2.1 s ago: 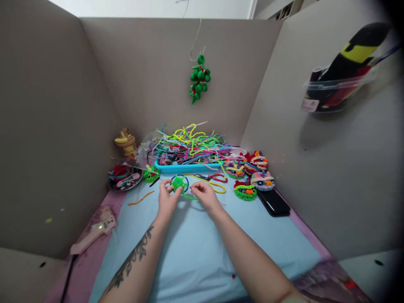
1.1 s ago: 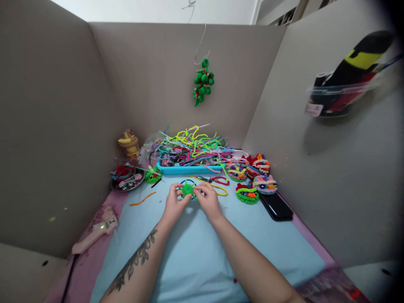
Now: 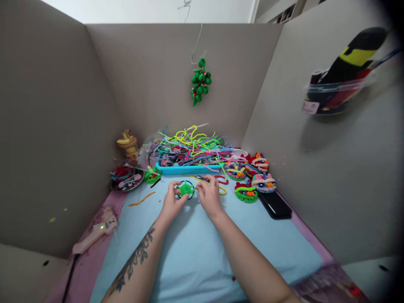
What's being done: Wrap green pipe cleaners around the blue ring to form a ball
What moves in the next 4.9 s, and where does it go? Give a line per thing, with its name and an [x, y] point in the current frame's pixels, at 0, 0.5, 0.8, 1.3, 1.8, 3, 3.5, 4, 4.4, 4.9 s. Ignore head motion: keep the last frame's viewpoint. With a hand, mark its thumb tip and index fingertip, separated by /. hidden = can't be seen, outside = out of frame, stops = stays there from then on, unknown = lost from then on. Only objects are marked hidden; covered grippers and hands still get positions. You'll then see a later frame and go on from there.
left hand: [188, 194]/[181, 185] [189, 193]/[181, 185] [190, 195]/[183, 185] [189, 193]/[181, 184] [188, 192]/[181, 183] [191, 195]/[189, 190] [185, 190]/[181, 187] [186, 193]/[183, 189] [188, 195]/[186, 191] [186, 194]/[187, 191]

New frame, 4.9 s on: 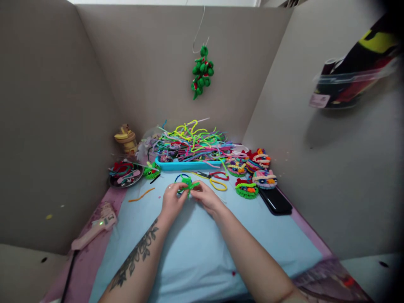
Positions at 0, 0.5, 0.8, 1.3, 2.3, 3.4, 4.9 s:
left hand: [187, 190]/[187, 187] [185, 188]/[183, 185] [182, 186]/[180, 183] [188, 190]/[187, 187] [189, 191]/[187, 189] [187, 188]/[185, 186] [187, 192]/[188, 190]
right hand: [191, 192]/[192, 186] [190, 194]/[192, 188] [187, 203]/[185, 199] [194, 185]/[194, 186] [193, 187]/[193, 189] [190, 188]/[193, 186] [192, 189]/[193, 192]

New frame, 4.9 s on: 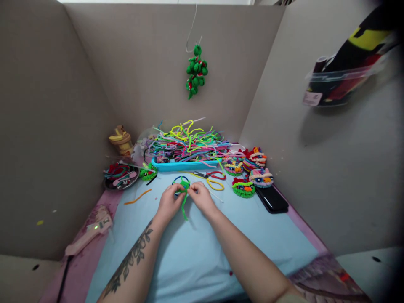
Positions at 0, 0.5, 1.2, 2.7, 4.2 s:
left hand: [183, 193]/[184, 190] [182, 193]/[183, 191] [183, 190]/[181, 187] [185, 191]/[182, 189] [183, 191]/[175, 176]
right hand: [189, 189]/[189, 192] [189, 191]/[188, 192] [190, 188]/[188, 188] [190, 184]/[192, 191] [188, 191]/[182, 188]

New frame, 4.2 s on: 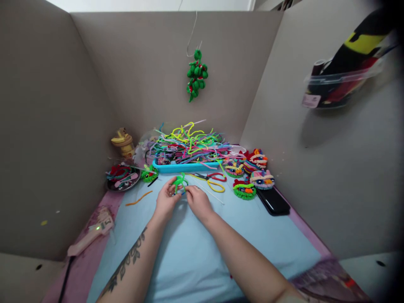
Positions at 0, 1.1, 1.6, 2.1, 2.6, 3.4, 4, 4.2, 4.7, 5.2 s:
blue ring with woven green pipe cleaner: [179, 183] [180, 185] [185, 188] [189, 181] [191, 178] [181, 185] [184, 188] [189, 185] [185, 186] [189, 184]
left hand: [184, 193]/[176, 178] [179, 188]/[176, 180] [183, 189]/[183, 184] [189, 193]/[187, 191] [182, 189]/[176, 180] [182, 188]/[175, 180] [183, 189]/[177, 180] [183, 189]/[179, 183] [184, 190]/[183, 186] [182, 189]/[177, 182]
right hand: [189, 193]/[183, 190] [187, 192]/[184, 192] [189, 188]/[190, 190] [196, 181]/[195, 185] [196, 182]/[195, 183] [190, 187]/[191, 189] [190, 187]/[192, 190] [194, 183]/[195, 188] [190, 185]/[192, 191] [195, 183]/[197, 187]

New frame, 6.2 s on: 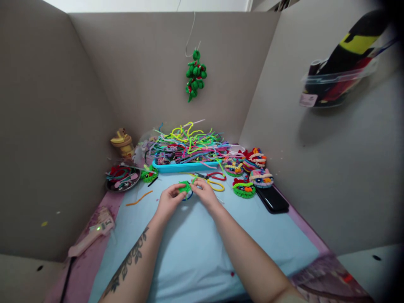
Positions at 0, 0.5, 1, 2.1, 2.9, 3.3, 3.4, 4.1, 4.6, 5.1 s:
blue ring with woven green pipe cleaner: [186, 189] [184, 190] [185, 189] [185, 191] [184, 186] [184, 186] [184, 186] [177, 184] [184, 186] [185, 188]
left hand: [187, 193]/[186, 186] [185, 191]/[183, 184] [185, 191]/[185, 186] [186, 192]/[185, 187] [187, 193]/[187, 188] [188, 193]/[189, 188] [188, 192]/[188, 187] [181, 188]/[179, 182] [185, 190]/[183, 181] [188, 193]/[184, 182]
right hand: [191, 186]/[191, 189] [190, 189]/[188, 185] [191, 188]/[191, 188] [197, 184]/[194, 185] [190, 191]/[191, 189] [191, 191]/[194, 186] [191, 191]/[194, 187] [185, 198]/[181, 197] [191, 187]/[193, 185] [192, 187]/[191, 187]

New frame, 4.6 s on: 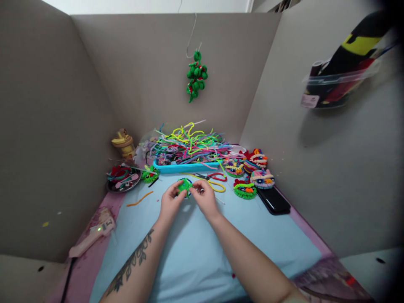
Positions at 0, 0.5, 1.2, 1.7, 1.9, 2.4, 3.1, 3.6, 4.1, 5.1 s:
blue ring with woven green pipe cleaner: [185, 187] [186, 189] [183, 188] [182, 187] [182, 187] [185, 191] [188, 193] [188, 195] [190, 187] [184, 190]
right hand: [192, 188]/[194, 186] [192, 188]/[192, 187] [194, 187]/[192, 187] [187, 193]/[184, 191] [185, 194]/[184, 191] [192, 188]/[192, 188] [194, 186]/[194, 187] [193, 186]/[194, 192] [196, 182]/[196, 189] [194, 184]/[194, 187]

